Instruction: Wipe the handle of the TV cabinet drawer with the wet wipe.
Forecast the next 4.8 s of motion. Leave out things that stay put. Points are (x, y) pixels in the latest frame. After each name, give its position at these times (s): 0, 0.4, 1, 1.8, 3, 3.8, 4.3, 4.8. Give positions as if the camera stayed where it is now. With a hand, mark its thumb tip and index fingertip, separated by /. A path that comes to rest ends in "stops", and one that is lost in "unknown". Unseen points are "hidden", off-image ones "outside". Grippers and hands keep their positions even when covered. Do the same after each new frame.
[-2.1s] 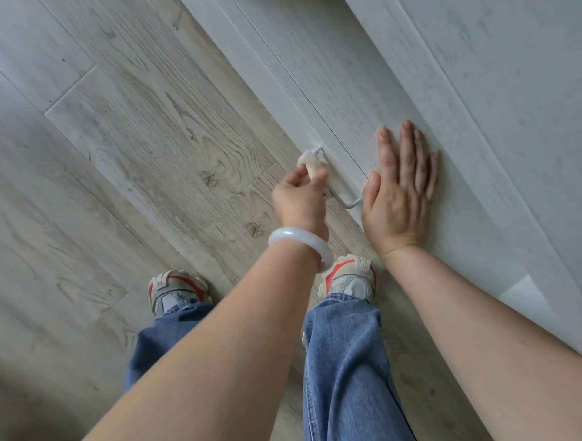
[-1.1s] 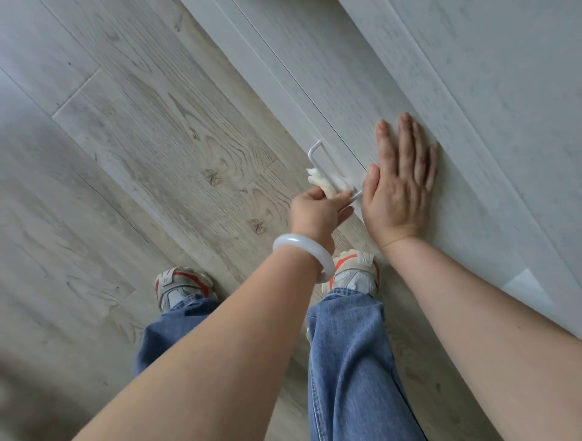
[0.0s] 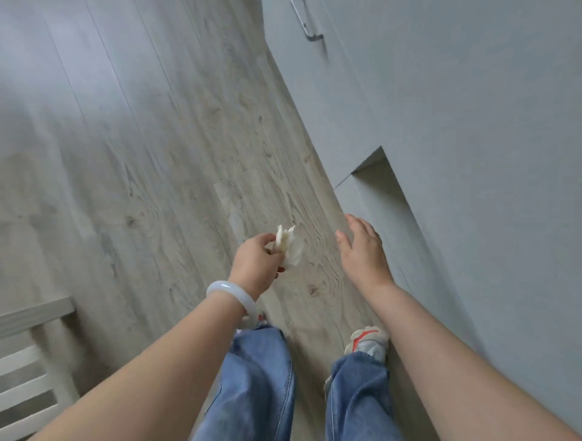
crumpled white wet wipe: (288, 245) (252, 132) (279, 20) (310, 40) outside (303, 22) (315, 43) (308, 44)
left hand: (279, 252)/(280, 236) (239, 137)/(246, 121) (270, 25)/(270, 27) (306, 36)/(308, 40) outside (307, 16)/(306, 19) (324, 44)/(321, 42) (313, 41)/(308, 44)
right hand: (339, 229)/(349, 214) (329, 109)/(339, 88) outside outside stops

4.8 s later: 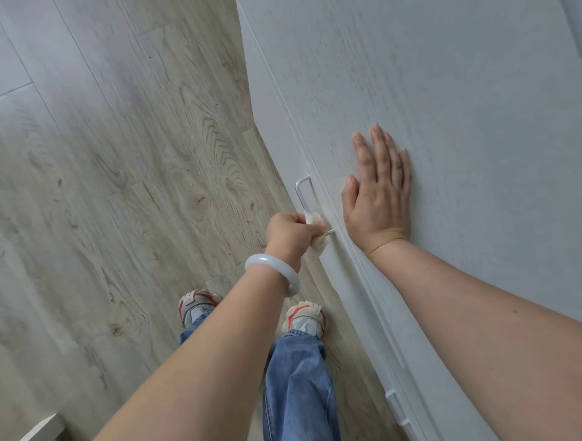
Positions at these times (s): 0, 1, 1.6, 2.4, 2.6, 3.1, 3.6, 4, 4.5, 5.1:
crumpled white wet wipe: (318, 231) (328, 234) (313, 219) (319, 229) (304, 196) (277, 170) (302, 192) (306, 193) (304, 189) (310, 217)
left hand: (325, 229)/(318, 229) (337, 236)/(326, 226) (323, 220)/(316, 212) (328, 222)/(315, 217) (316, 201)/(302, 199) (282, 175)/(272, 167) (290, 168)/(307, 184) (312, 199)/(305, 192) (309, 197)/(312, 200) (328, 222)/(321, 219)

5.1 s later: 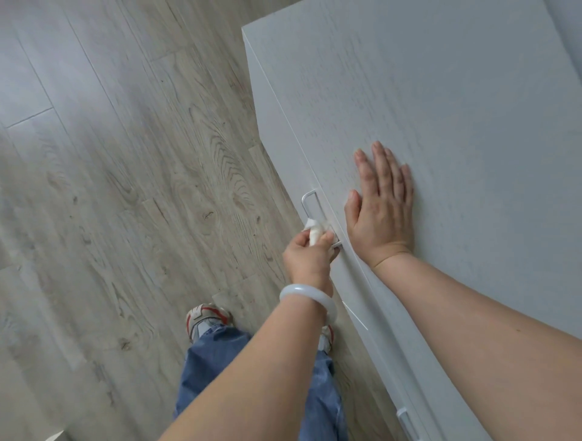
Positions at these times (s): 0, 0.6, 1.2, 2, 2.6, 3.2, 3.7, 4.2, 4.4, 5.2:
crumpled white wet wipe: (315, 231) (320, 239) (318, 234) (310, 200) (321, 226) (328, 250) (329, 248) (308, 223) (306, 209) (325, 236)
left hand: (333, 236)/(325, 232) (339, 245)/(333, 240) (328, 247)/(324, 243) (311, 190)/(313, 197) (322, 227)/(329, 233) (332, 254)/(336, 252) (337, 243)/(326, 235) (319, 218)/(312, 215) (311, 202)/(304, 196) (322, 225)/(318, 223)

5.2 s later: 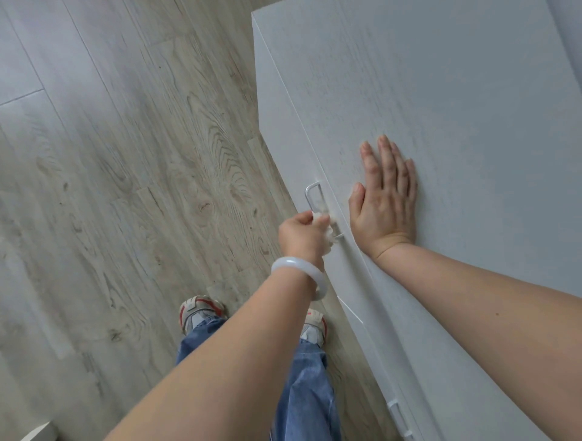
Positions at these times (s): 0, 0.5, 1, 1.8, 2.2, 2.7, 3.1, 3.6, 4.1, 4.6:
crumpled white wet wipe: (326, 228) (323, 222) (309, 187) (314, 204) (290, 161) (319, 200) (311, 212) (305, 195) (327, 244) (310, 277)
left hand: (324, 217)/(320, 215) (324, 207)/(322, 211) (317, 192)/(315, 188) (324, 223)/(309, 198) (290, 178)/(290, 164) (317, 186)/(316, 183) (325, 219)/(327, 215) (320, 205)/(322, 197) (310, 220)/(324, 221) (305, 269)/(314, 260)
right hand: (363, 185)/(373, 144) (362, 184)/(373, 144) (362, 184)/(373, 144) (361, 185)/(372, 143) (363, 185)/(373, 143) (363, 185)/(372, 143) (362, 184)/(373, 143) (361, 185)/(372, 144) (361, 185)/(370, 145) (352, 217)/(366, 173)

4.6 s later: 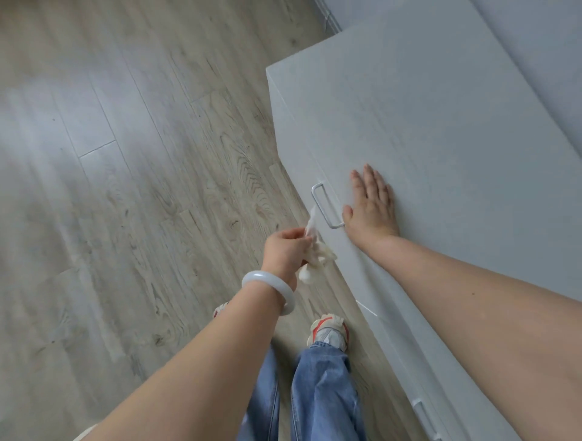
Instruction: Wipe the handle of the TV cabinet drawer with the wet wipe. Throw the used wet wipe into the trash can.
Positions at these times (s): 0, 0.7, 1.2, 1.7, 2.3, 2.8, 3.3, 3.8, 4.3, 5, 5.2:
crumpled white wet wipe: (315, 248) outside hidden hidden hidden hidden hidden hidden hidden hidden hidden
left hand: (311, 243)/(317, 235) outside unknown
right hand: (348, 205)/(356, 170) outside unknown

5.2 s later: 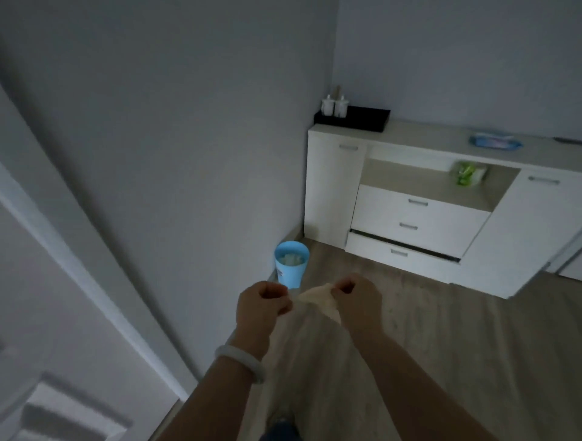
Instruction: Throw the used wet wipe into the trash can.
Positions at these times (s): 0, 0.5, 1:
crumpled white wet wipe: (319, 299) (307, 212) (306, 192)
left hand: (289, 300)/(288, 292) (305, 207)/(306, 208) (307, 188)/(305, 192)
right hand: (329, 287)/(331, 289) (335, 213)/(334, 211) (336, 184)/(335, 183)

